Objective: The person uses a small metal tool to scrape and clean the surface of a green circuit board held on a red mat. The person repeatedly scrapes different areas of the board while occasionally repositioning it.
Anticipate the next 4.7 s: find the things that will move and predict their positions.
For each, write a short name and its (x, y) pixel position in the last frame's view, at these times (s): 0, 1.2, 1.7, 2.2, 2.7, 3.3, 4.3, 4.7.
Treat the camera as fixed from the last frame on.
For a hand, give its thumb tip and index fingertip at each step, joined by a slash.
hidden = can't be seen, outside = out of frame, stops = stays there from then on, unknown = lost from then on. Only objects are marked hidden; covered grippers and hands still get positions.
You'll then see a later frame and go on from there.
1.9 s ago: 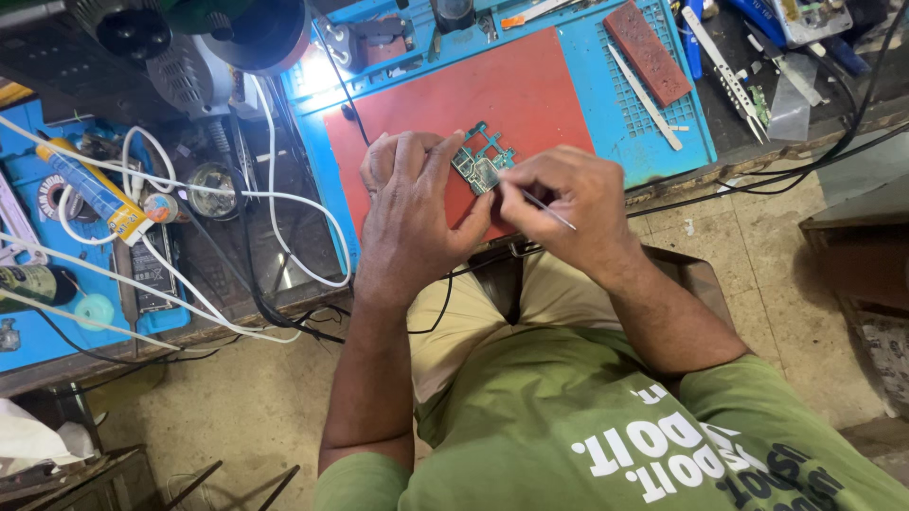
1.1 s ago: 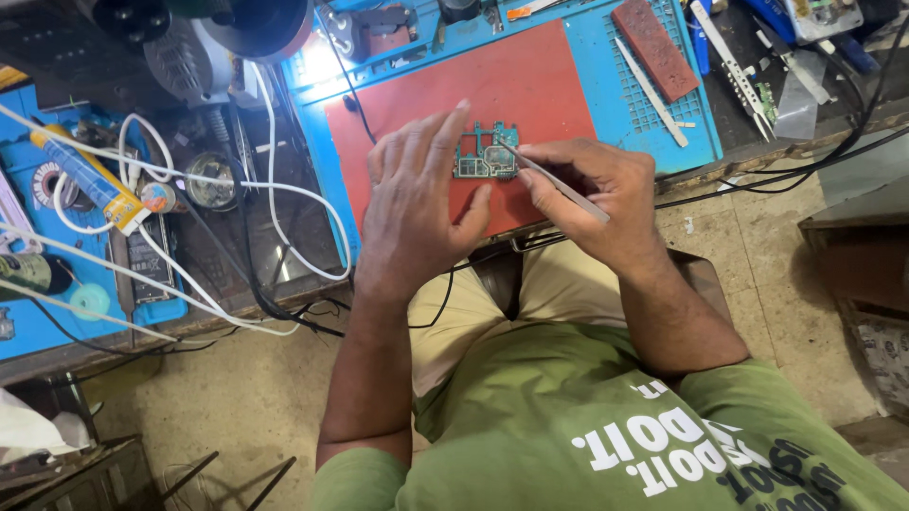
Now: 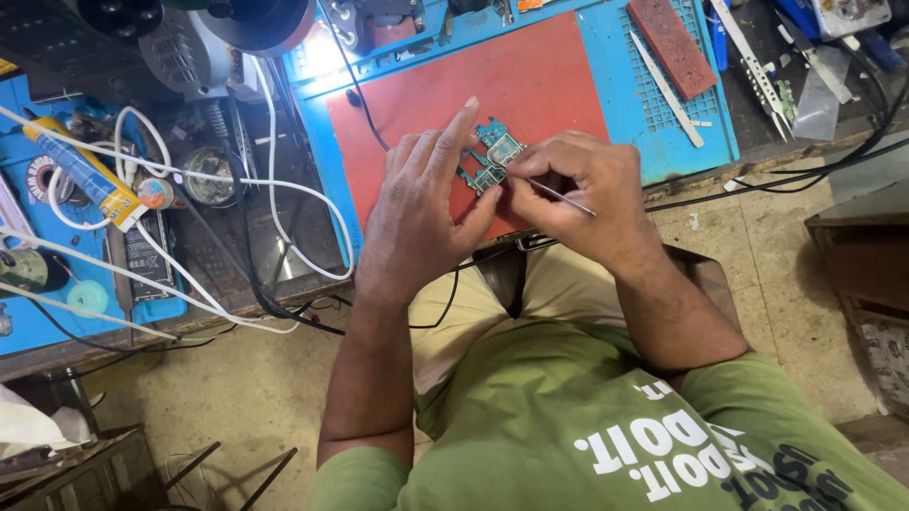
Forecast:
thin flat metal scraper: (555, 193) (555, 185) (566, 188) (561, 185) (557, 188) (552, 182) (566, 161) (561, 160)
left hand: (495, 193)/(471, 96) (496, 196)/(470, 97) (502, 195)/(471, 99) (499, 198)/(473, 100) (498, 196)/(471, 100) (498, 195)/(471, 105) (508, 206)/(468, 95) (506, 205)/(473, 97)
right hand: (517, 183)/(520, 166) (519, 165)/(522, 154) (519, 181)/(522, 161) (521, 172)/(521, 157) (514, 173)/(519, 164) (517, 168)/(520, 153) (519, 159)/(529, 147) (522, 162)/(522, 145)

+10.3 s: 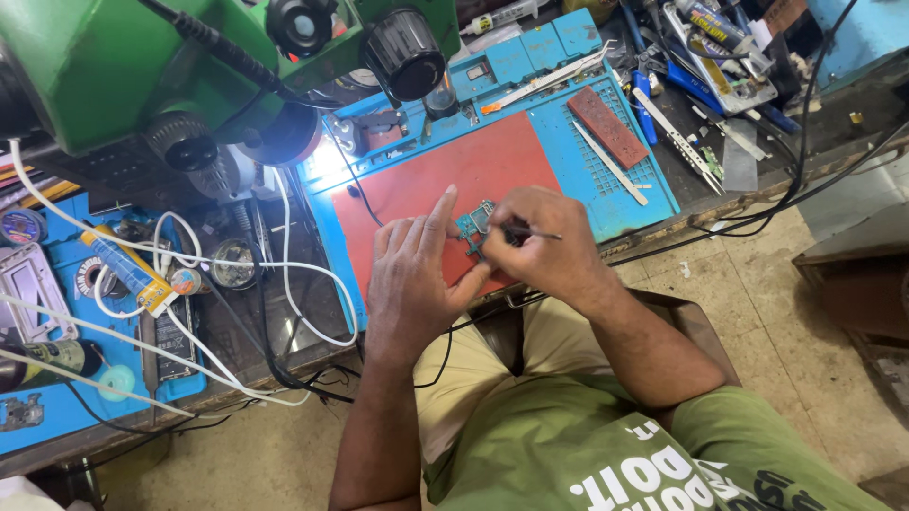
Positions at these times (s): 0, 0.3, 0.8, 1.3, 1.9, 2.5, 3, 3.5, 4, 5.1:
thin flat metal scraper: (531, 233) (520, 234) (499, 221) (478, 193) (475, 182) (473, 183) (480, 205) (471, 194) (479, 202) (489, 207)
left hand: (488, 271)/(450, 186) (489, 277)/(451, 188) (501, 271)/(444, 182) (490, 261)/(450, 194) (483, 255)/(465, 238) stops
right hand: (492, 228)/(499, 219) (484, 233)/(491, 222) (480, 219)/(480, 199) (468, 206)/(466, 190) (471, 207)/(469, 189) (473, 208)/(467, 188) (465, 217)/(459, 199) (470, 210)/(463, 189) (472, 216)/(466, 201) (480, 226)/(466, 206)

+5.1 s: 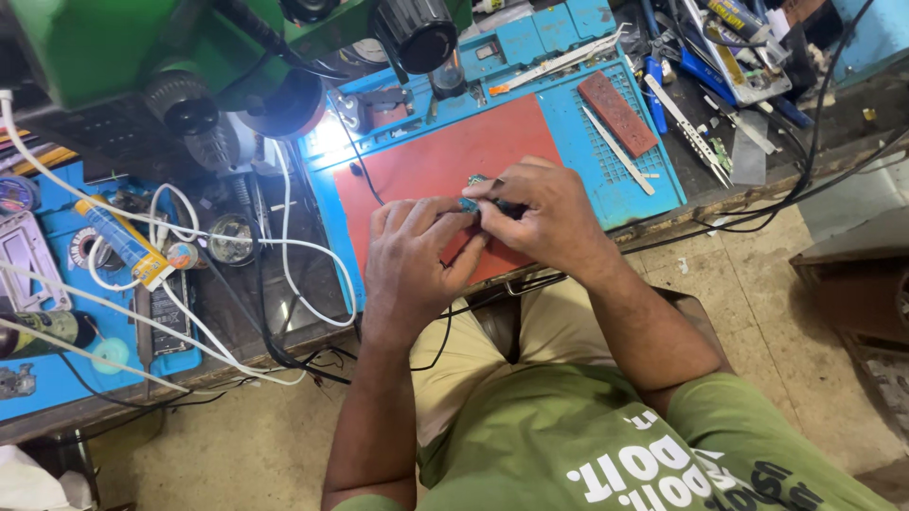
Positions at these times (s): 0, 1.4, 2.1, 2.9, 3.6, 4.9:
thin flat metal scraper: (493, 192) (497, 188) (499, 183) (477, 191) (476, 192) (483, 128)
left hand: (481, 241)/(469, 218) (480, 242)/(466, 221) (482, 243)/(468, 220) (480, 242)/(468, 222) (481, 242)/(470, 223) (459, 235)/(440, 153)
right hand: (483, 210)/(469, 190) (475, 203)/(470, 188) (478, 198)/(474, 185) (475, 197)/(467, 178) (476, 196)/(465, 175) (473, 169)/(465, 173)

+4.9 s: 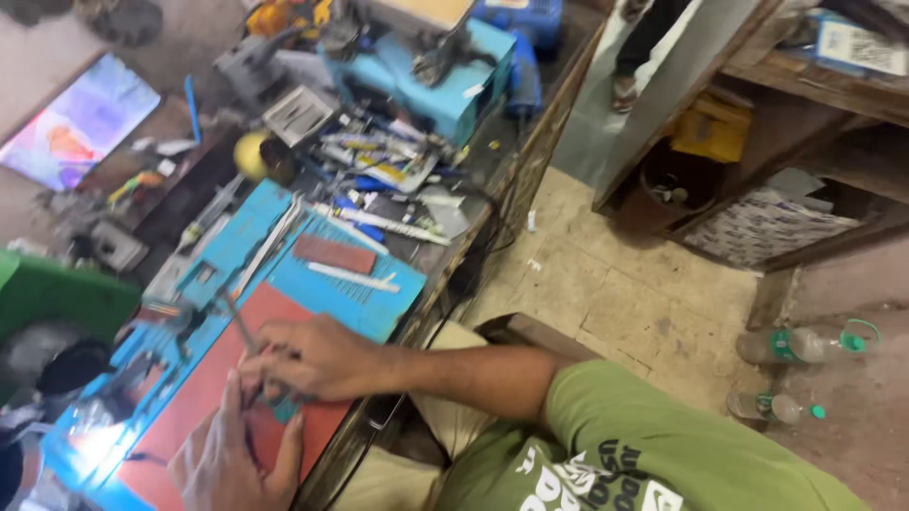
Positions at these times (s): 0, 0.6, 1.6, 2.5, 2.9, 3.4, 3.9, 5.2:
green circuit board: (283, 405) (264, 404) (262, 403) (268, 394) (264, 407) (264, 394) (261, 393) (254, 417)
thin flat metal scraper: (244, 331) (268, 350) (269, 368) (252, 386) (239, 400) (307, 343) (305, 365) (262, 382)
left hand: (299, 419)/(227, 371) (287, 414)/(235, 387) (293, 404)/(244, 387) (295, 435)/(247, 402) (295, 419)/(240, 393) (292, 421)/(247, 395) (276, 424)/(233, 389) (259, 437)/(243, 413)
right hand: (256, 370)/(257, 372) (251, 381)/(252, 377) (257, 391)/(245, 380) (297, 485)/(212, 486) (234, 406)/(198, 380) (290, 381)/(292, 366) (287, 392)/(280, 381) (264, 414)/(256, 398)

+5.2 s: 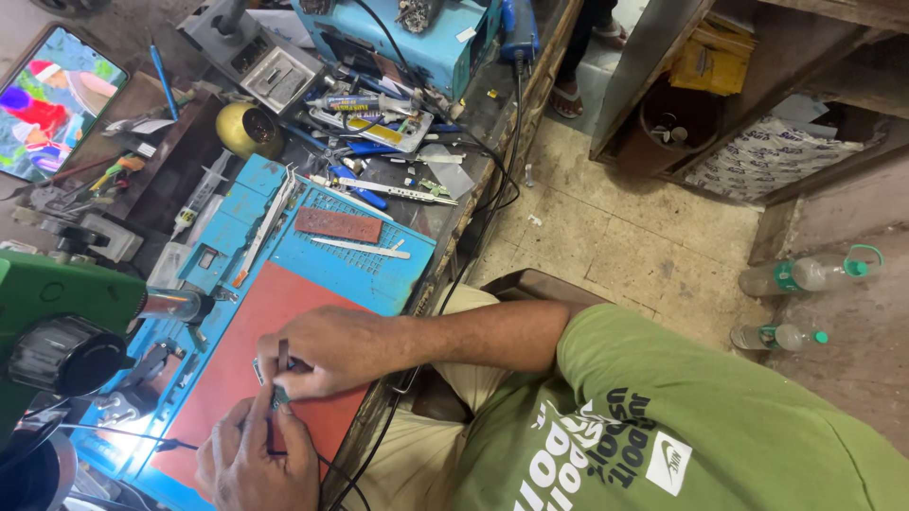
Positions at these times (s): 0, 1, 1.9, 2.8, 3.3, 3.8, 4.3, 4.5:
green circuit board: (277, 393) (292, 363) (286, 365) (295, 369) stops
thin flat metal scraper: (281, 359) (312, 310) (309, 315) (313, 320) (319, 336) (320, 342) (311, 322) (312, 326)
left hand: (285, 412)/(266, 391) (259, 414)/(188, 388) (298, 393)/(248, 368) (301, 400)/(264, 378) stops
right hand: (288, 390)/(277, 375) (299, 353)/(300, 337) (306, 356)/(300, 342) (312, 365)/(304, 356) (311, 371)/(303, 362) (312, 379)/(306, 368) (311, 368)/(303, 359) (312, 371)/(305, 359)

